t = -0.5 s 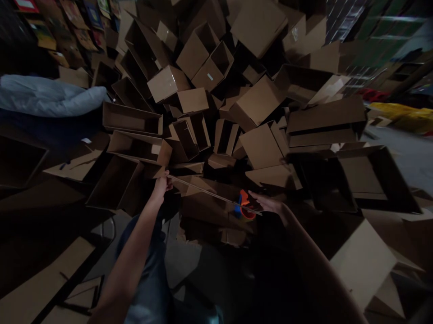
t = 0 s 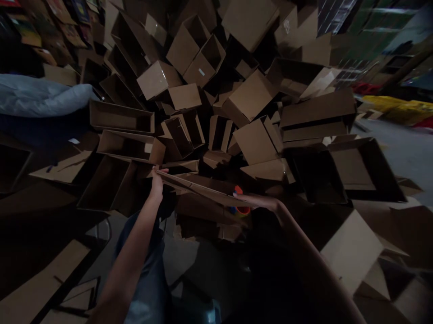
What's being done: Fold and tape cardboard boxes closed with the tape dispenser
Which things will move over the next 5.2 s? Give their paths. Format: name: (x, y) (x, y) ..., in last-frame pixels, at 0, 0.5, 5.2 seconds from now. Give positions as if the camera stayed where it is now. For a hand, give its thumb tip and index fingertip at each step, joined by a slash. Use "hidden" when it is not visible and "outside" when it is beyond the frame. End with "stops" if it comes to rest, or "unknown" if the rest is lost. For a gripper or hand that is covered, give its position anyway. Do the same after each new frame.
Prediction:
brown cardboard box: (206, 191) (206, 188) (215, 191)
left hand: (155, 163)/(168, 171) (176, 163)/(168, 164) (199, 184)/(194, 183)
right hand: (233, 193)/(230, 200) (235, 184)/(233, 184) (237, 210)/(233, 199)

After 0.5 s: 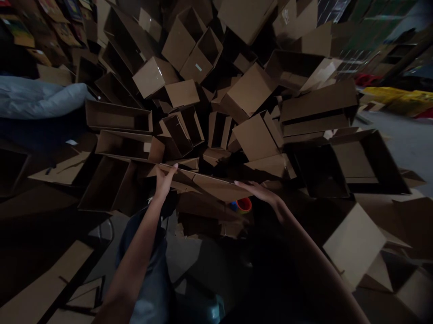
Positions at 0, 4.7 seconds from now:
brown cardboard box: (206, 186) (216, 189)
left hand: (175, 162)/(167, 163) (199, 182)/(195, 181)
right hand: (236, 182)/(233, 181) (238, 207)/(234, 197)

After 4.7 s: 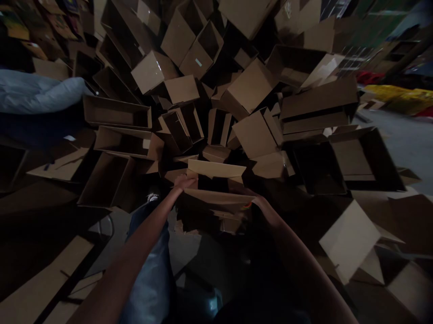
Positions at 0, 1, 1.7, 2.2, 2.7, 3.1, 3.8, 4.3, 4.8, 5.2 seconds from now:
left hand: (199, 179)/(194, 178) (179, 164)/(181, 157) (188, 171)/(186, 155) (212, 177)/(204, 183) (214, 179)/(207, 188) (213, 179)/(208, 185) (216, 177)/(213, 160) (214, 174)/(212, 161) (214, 175)/(211, 164) (212, 175)/(210, 176)

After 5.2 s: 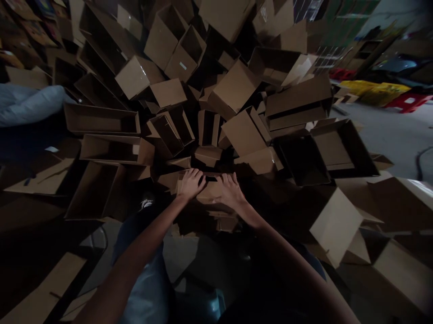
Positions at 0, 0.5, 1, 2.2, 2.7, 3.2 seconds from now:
left hand: (203, 176)/(202, 178) (203, 182)/(202, 182) (200, 182)/(202, 183) (200, 181)/(198, 180) (199, 184)/(196, 182) (204, 181)/(198, 186)
right hand: (213, 201)/(216, 176) (216, 183)/(215, 182) (217, 182)/(215, 184) (217, 181)/(214, 184) (215, 186)/(212, 180) (214, 186)/(211, 172)

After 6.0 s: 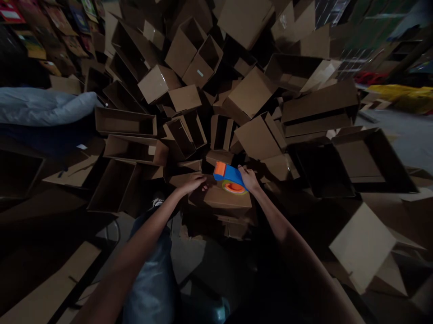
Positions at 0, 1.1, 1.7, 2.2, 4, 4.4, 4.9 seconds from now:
blue and orange tape dispenser: hidden (228, 179) (227, 178) (229, 180) (229, 180) (239, 177) (244, 174)
left hand: (209, 179)/(208, 185) (210, 174)/(205, 184) (183, 173)/(178, 179) (165, 175)/(157, 182) (174, 176)/(164, 184) (181, 181)/(167, 175) (195, 184)/(183, 178)

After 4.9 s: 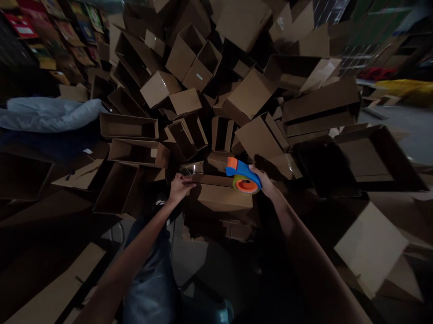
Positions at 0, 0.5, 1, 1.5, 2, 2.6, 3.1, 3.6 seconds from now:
blue and orange tape dispenser: (244, 175) (243, 175) (241, 176) (236, 179) (231, 179) stops
left hand: (196, 185)/(184, 179) (199, 184)/(188, 181) (198, 184)/(188, 181) (197, 184)/(188, 183) (195, 185)/(187, 184) (177, 181)/(171, 184) (177, 183)/(171, 189) (182, 186)/(171, 193)
right hand: (249, 166)/(247, 172) (248, 166)/(247, 170) (246, 167)/(245, 171) (238, 169)/(241, 175) (232, 170)/(235, 174) (235, 170)/(240, 177) (235, 170)/(241, 177) (234, 170)/(243, 178)

